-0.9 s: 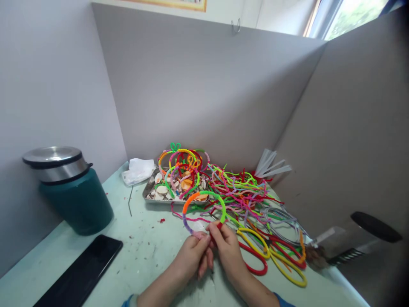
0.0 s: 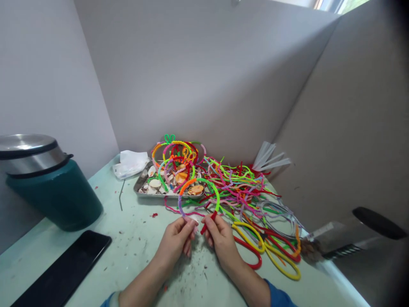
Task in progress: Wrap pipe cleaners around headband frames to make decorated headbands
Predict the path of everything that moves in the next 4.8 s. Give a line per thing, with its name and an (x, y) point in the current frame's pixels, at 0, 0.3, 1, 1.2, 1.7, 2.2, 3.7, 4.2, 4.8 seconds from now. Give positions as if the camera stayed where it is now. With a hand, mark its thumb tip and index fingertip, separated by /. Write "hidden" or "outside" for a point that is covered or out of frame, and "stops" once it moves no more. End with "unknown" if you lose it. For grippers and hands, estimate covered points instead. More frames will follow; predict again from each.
multicolored pipe-cleaner-wrapped headband: (198, 180) (198, 181) (201, 180) (201, 181) (203, 180) (204, 183) (199, 188) (197, 204) (195, 215)
left hand: (197, 219)/(196, 228) (194, 218)/(197, 231) (196, 221)/(194, 229) (196, 221)/(195, 229) (199, 223)/(195, 229) (200, 225)/(197, 230) (186, 213)/(189, 217) (187, 212)/(189, 218) (188, 215)/(191, 223)
right hand: (207, 217)/(204, 224) (206, 219)/(204, 227) (202, 229)/(200, 232) (201, 230)/(199, 235) (198, 230)/(199, 234) (198, 229)/(200, 233) (217, 214)/(211, 217) (219, 213)/(214, 227) (207, 220)/(201, 220)

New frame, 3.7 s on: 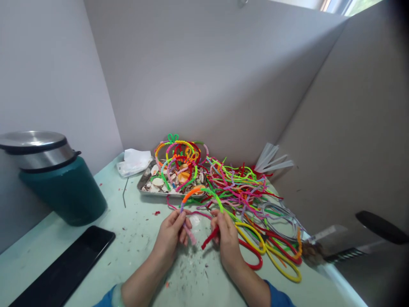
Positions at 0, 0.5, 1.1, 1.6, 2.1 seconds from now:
multicolored pipe-cleaner-wrapped headband: (202, 188) (200, 203) (197, 214) (197, 219) (199, 222)
left hand: (189, 212)/(191, 215) (190, 210)/(191, 216) (191, 214)/(193, 222) (195, 218)/(195, 230) (198, 220)/(195, 233)
right hand: (219, 213)/(212, 216) (221, 212)/(215, 226) (208, 219)/(203, 219) (205, 221)/(199, 221) (205, 221)/(201, 223)

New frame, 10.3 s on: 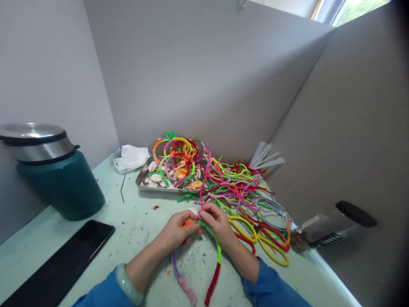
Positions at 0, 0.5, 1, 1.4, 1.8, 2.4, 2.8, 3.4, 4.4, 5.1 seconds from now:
pink pipe cleaner: (204, 184) (201, 187) (202, 187) (199, 187) (202, 181) (206, 184) (199, 185) (204, 183) (214, 187) (215, 187)
left hand: (202, 225)/(200, 226) (202, 227)/(199, 225) (202, 229)/(200, 224) (202, 223)/(197, 225) (199, 222)/(197, 225) (200, 226)/(198, 220) (199, 224)/(200, 223) (197, 223)/(198, 228) (197, 221)/(196, 230) (195, 218)/(194, 225)

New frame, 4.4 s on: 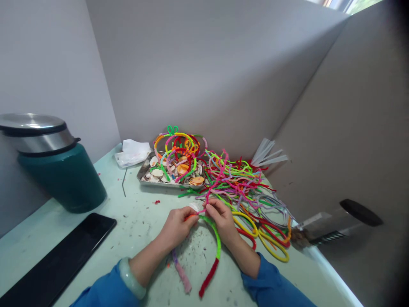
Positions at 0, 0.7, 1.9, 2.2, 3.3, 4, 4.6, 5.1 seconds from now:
multicolored pipe-cleaner-wrapped headband: (201, 217) (199, 216) (197, 213) stops
pink pipe cleaner: (215, 183) (216, 183) (221, 189) (221, 187) (223, 191) (224, 192) (224, 196) (224, 196)
left hand: (198, 216)/(197, 224) (196, 213)/(195, 220) (195, 209)/(197, 209) (194, 206)/(195, 204) (196, 210)/(198, 208) (198, 212)/(199, 210) (199, 211)/(198, 210) (197, 209)/(193, 209)

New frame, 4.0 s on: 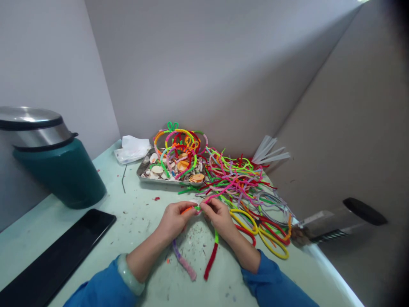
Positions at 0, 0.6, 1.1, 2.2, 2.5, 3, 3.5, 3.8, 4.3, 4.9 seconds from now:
multicolored pipe-cleaner-wrapped headband: (197, 208) (197, 208) (196, 207) (197, 209) (197, 210) (198, 212) (200, 216) (201, 216) (201, 212) (201, 211)
pink pipe cleaner: (224, 189) (224, 193) (224, 194) (216, 182) (214, 181) (212, 179) (217, 188) (209, 189) (207, 196) (203, 206)
left hand: (198, 209)/(199, 207) (199, 208)/(198, 207) (198, 206)/(193, 206) (198, 208)/(196, 205) (199, 213)/(197, 208) (199, 214)/(199, 219) (200, 216)/(199, 223) (202, 218)/(203, 222) (203, 215)/(202, 217) (201, 213)/(201, 213)
right hand: (202, 205)/(202, 208) (201, 206)/(199, 208) (201, 207)/(199, 203) (200, 208)/(201, 208) (200, 208)/(201, 210) (200, 208)/(203, 208) (211, 205)/(204, 199) (207, 208)/(201, 204) (205, 208)/(201, 211) (206, 210)/(200, 210)

